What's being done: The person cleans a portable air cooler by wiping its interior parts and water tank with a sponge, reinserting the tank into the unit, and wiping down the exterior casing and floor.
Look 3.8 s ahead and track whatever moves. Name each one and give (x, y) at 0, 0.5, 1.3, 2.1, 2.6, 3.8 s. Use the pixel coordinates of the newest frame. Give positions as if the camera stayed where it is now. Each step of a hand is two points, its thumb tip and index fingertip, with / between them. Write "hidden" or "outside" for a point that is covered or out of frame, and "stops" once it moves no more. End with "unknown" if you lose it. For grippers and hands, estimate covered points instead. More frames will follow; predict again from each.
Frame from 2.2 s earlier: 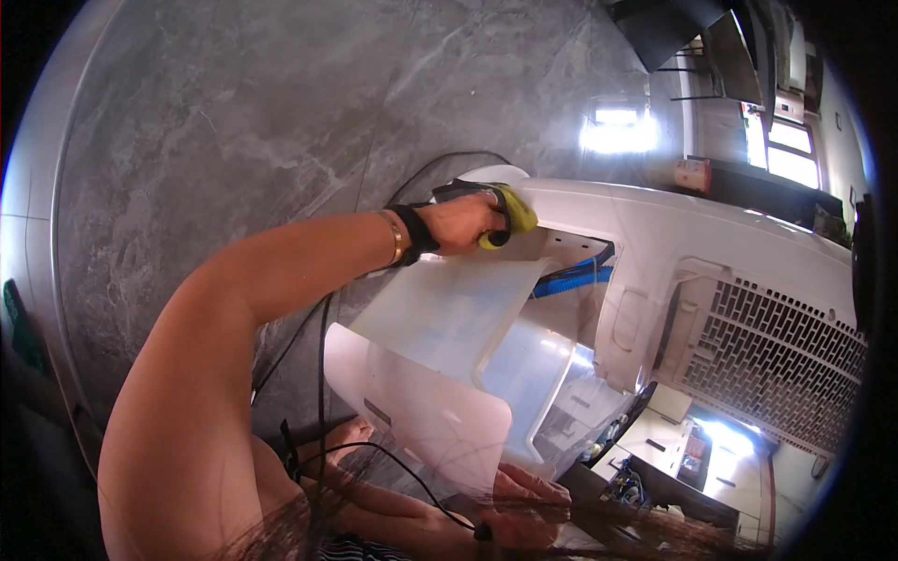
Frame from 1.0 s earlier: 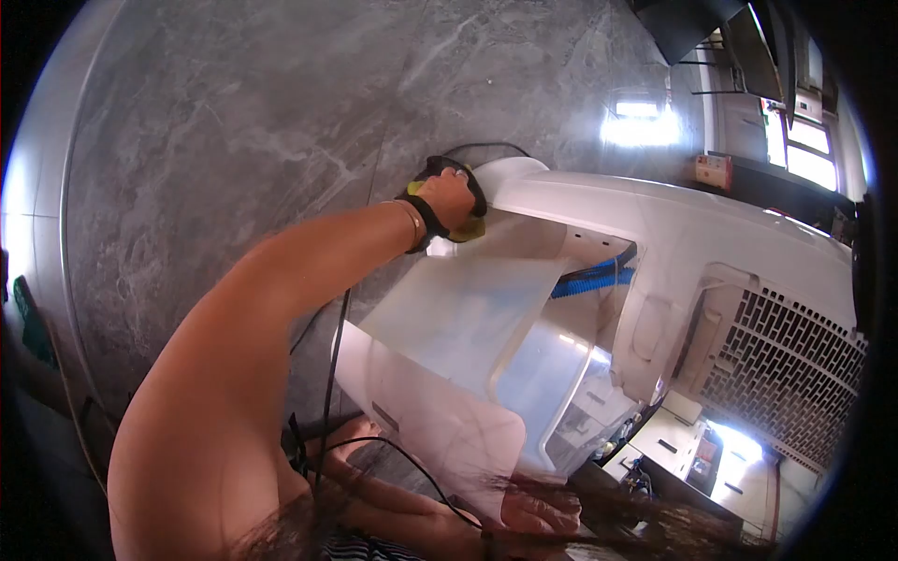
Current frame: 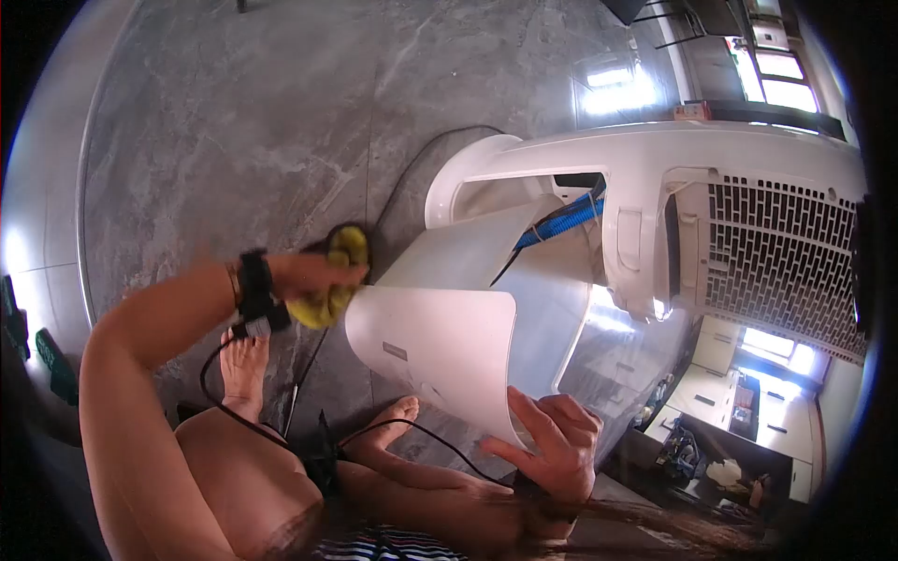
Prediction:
yellow and dark gray cleaning cloth: (331, 278) (356, 308) (417, 211) (509, 252) (475, 304) (447, 288)
white plastic water tank: (463, 320) (484, 318) (535, 233) (544, 232) stops
left hand: (364, 269)/(360, 288) (389, 284)/(395, 294) (460, 201)/(448, 199) (520, 223)/(535, 226) (504, 314)/(525, 299) (459, 254)/(480, 266)
right hand: (492, 440)/(514, 395) (529, 432)/(554, 387) (576, 308)/(605, 298) (597, 356)/(636, 338) (502, 327)/(503, 290) (484, 373)/(491, 342)

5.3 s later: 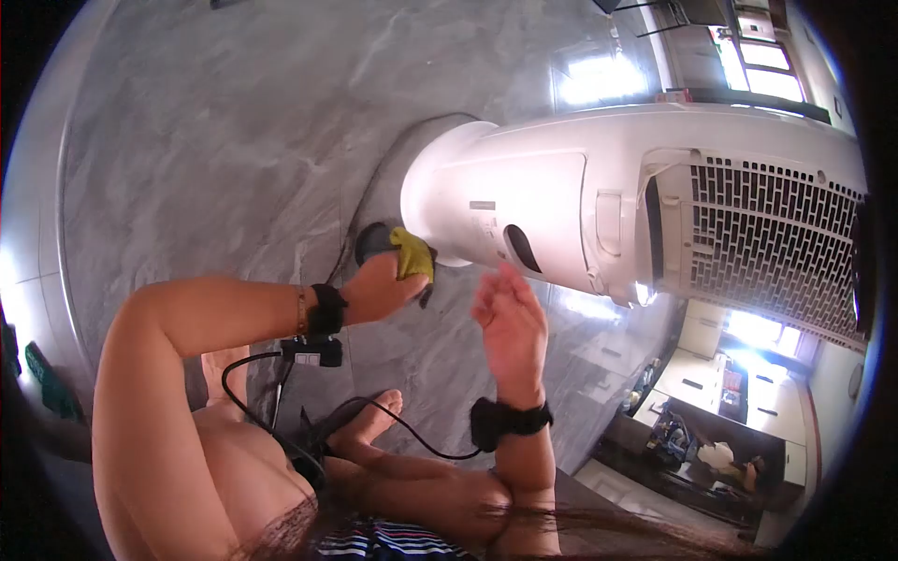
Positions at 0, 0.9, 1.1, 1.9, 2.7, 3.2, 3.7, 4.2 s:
yellow and dark gray cleaning cloth: (400, 257) (403, 196) (427, 145) (473, 174) (371, 202) (519, 195) (433, 179) (480, 177)
left hand: (427, 276)/(416, 278) (517, 261)/(509, 212) (565, 249)/(618, 188) (570, 246)/(634, 216) (382, 163)/(385, 183) (574, 260)/(588, 216) (449, 184)/(457, 171) (538, 194)/(529, 150)
right hand: (520, 287)/(509, 263) (571, 282)/(659, 270) (576, 282)/(659, 270) (586, 289)/(654, 277) (603, 284)/(656, 270) (614, 286)/(657, 274) (627, 302)/(658, 297) (623, 284)/(658, 283)

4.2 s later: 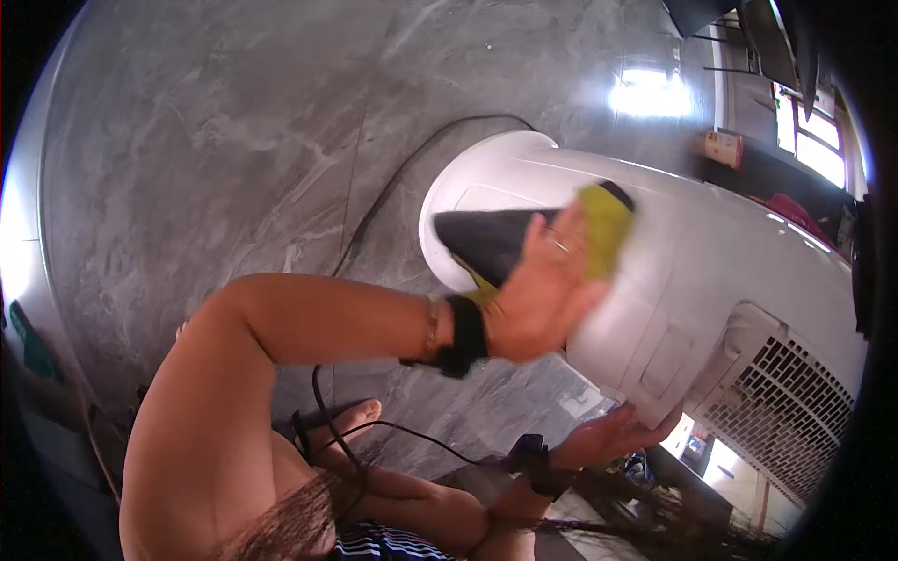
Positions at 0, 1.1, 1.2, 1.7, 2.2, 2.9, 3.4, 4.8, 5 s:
yellow and dark gray cleaning cloth: (533, 241) (456, 168) (443, 185) (401, 260) (403, 341) (415, 394) (466, 375) (435, 215) (424, 195)
left hand: (598, 292)/(602, 222) (484, 185)/(492, 169) (470, 207)/(479, 188) (438, 272)/(454, 241) (427, 311)/(436, 306) (421, 382)/(427, 368) (366, 378)/(367, 372) (335, 356)/(340, 348) (334, 353)/(338, 347)
right hand: (647, 410)/(677, 401) (642, 436)/(672, 435) (645, 426)/(677, 423) (646, 410)/(681, 400) (633, 399)/(683, 400) (402, 403)/(443, 364) (465, 371)/(489, 360) (423, 214)/(425, 192) (416, 199)/(418, 174)

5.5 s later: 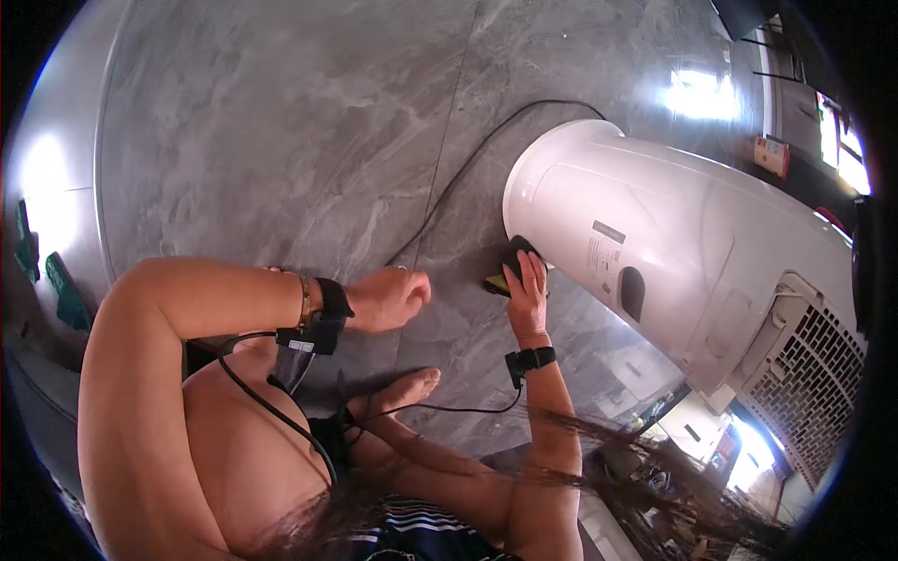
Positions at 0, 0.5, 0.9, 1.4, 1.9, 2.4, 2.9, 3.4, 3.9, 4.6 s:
yellow and dark gray cleaning cloth: (516, 268) (536, 133) (536, 180) (536, 152) (515, 142) (503, 255) (566, 312) (524, 288) (488, 172) (359, 211)
left hand: (419, 299)/(420, 294) (415, 297)/(418, 295) (421, 305)/(422, 304) (417, 306)/(420, 302) (426, 304)/(429, 301) (420, 305)/(422, 305) (414, 318)/(416, 315) (418, 317)/(419, 313) (402, 305)/(405, 301) (418, 314)/(424, 306)
right hand: (518, 278)/(506, 260) (532, 139)/(537, 116) (536, 200)/(533, 179) (541, 158)/(539, 141) (511, 153)/(516, 131) (503, 272)/(496, 244) (578, 315)/(585, 303) (504, 287)/(545, 284) (491, 177)/(516, 153) (334, 248)/(334, 207)

